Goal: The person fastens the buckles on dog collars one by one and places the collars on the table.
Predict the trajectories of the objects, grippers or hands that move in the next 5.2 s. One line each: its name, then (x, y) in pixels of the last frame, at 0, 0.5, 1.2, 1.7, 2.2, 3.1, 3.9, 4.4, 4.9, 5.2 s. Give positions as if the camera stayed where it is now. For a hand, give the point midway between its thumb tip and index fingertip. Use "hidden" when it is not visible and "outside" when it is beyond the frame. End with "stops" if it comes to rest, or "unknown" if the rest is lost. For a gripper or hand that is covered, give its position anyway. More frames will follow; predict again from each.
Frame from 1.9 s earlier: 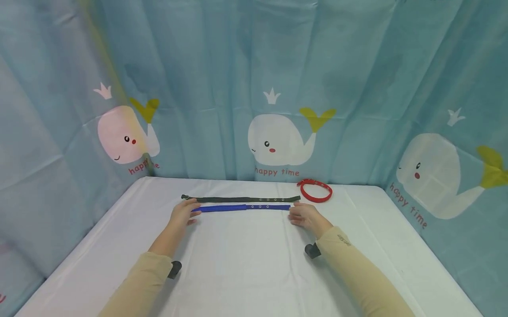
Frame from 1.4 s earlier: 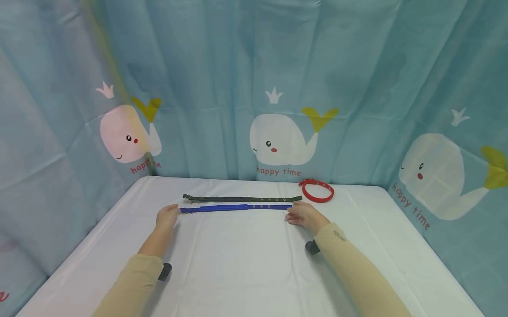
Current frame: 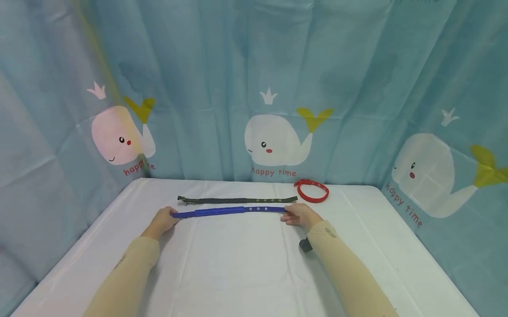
blue dog collar: (229, 210) (230, 211) (239, 212) (240, 220) (241, 222) (242, 224) (248, 223) (249, 225) (248, 228) (248, 231)
left hand: (169, 219) (172, 213) (183, 207) (188, 197) (188, 192) (193, 193) (204, 189) (209, 193) (214, 197) (217, 198)
right hand: (282, 210) (280, 209) (277, 203) (277, 198) (276, 196) (272, 197) (276, 191) (271, 195) (265, 199) (262, 202)

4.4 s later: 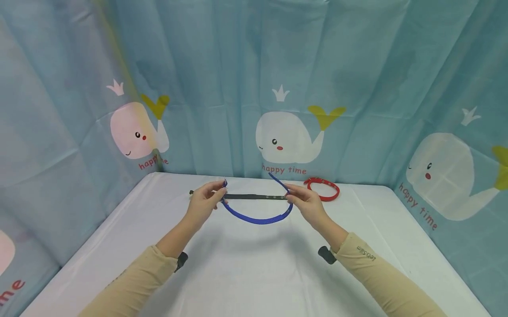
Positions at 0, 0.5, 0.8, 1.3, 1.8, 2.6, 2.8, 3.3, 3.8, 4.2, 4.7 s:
left hand: (220, 188) (225, 192) (228, 193) (231, 196) (237, 199) (244, 200) (247, 202) (257, 205) (263, 205) (266, 212) (262, 209)
right hand: (281, 192) (275, 196) (273, 198) (271, 200) (269, 203) (268, 206) (267, 206) (266, 205) (267, 202) (266, 206) (272, 203)

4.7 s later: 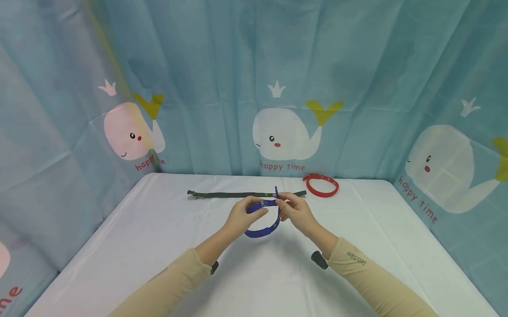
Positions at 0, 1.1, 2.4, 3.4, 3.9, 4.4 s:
blue dog collar: (263, 217) (261, 228) (256, 225) (247, 226) stops
left hand: (261, 208) (265, 216) (260, 219) (252, 215) stops
right hand: (270, 201) (272, 199) (272, 192) (262, 213) stops

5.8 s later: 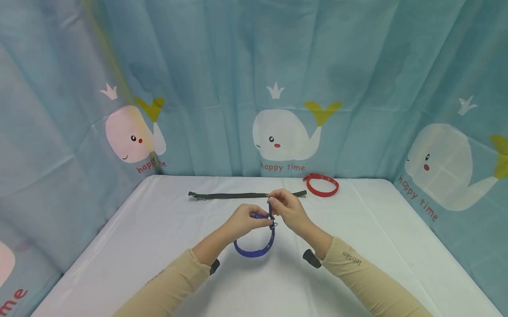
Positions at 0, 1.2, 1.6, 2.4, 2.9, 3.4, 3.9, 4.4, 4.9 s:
blue dog collar: (255, 234) (257, 226) (257, 225) (257, 222) (257, 220) (253, 221) (252, 222) (250, 220) (245, 223)
left hand: (266, 225) (261, 217) (259, 213) (258, 213) (257, 214) (251, 212) (251, 211) (249, 208) (246, 211)
right hand: (265, 199) (276, 186) (279, 184) (281, 183) (274, 187) (260, 196) (264, 193) (263, 200) (262, 208)

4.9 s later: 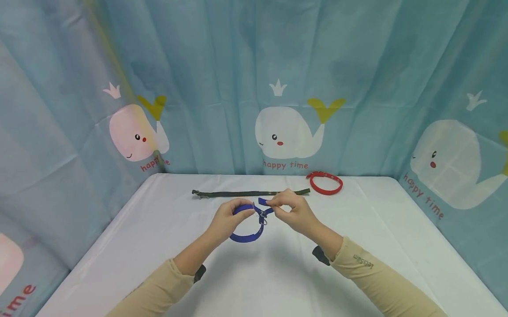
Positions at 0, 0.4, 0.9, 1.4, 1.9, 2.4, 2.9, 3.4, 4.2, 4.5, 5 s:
blue dog collar: (248, 222) (246, 223) (247, 221) (247, 221) (249, 217) (260, 215) (259, 209) (263, 205) (286, 204) (293, 206) (303, 205)
left hand: (248, 210) (248, 213) (250, 214) (249, 210) (244, 203) (243, 204) (238, 199) (246, 204) (270, 207) (278, 208) (289, 209)
right hand: (265, 207) (262, 213) (258, 210) (260, 208) (259, 211) (269, 206) (268, 208) (273, 210) (294, 208) (302, 209) (314, 210)

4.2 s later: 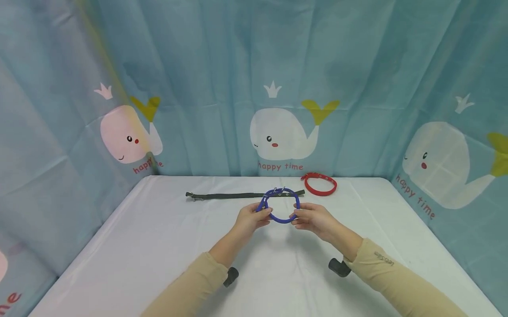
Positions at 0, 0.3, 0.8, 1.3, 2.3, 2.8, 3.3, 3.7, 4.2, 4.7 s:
blue dog collar: (281, 205) (288, 208) (299, 207) (310, 208) (325, 207) stops
left hand: (265, 208) (273, 210) (284, 210) (297, 211) (303, 211) (308, 214) (291, 215) (269, 213) (241, 214) (212, 209)
right hand: (290, 210) (297, 210) (309, 211) (320, 212) (335, 214) (337, 215) (344, 216) (330, 212) (303, 209) (291, 206)

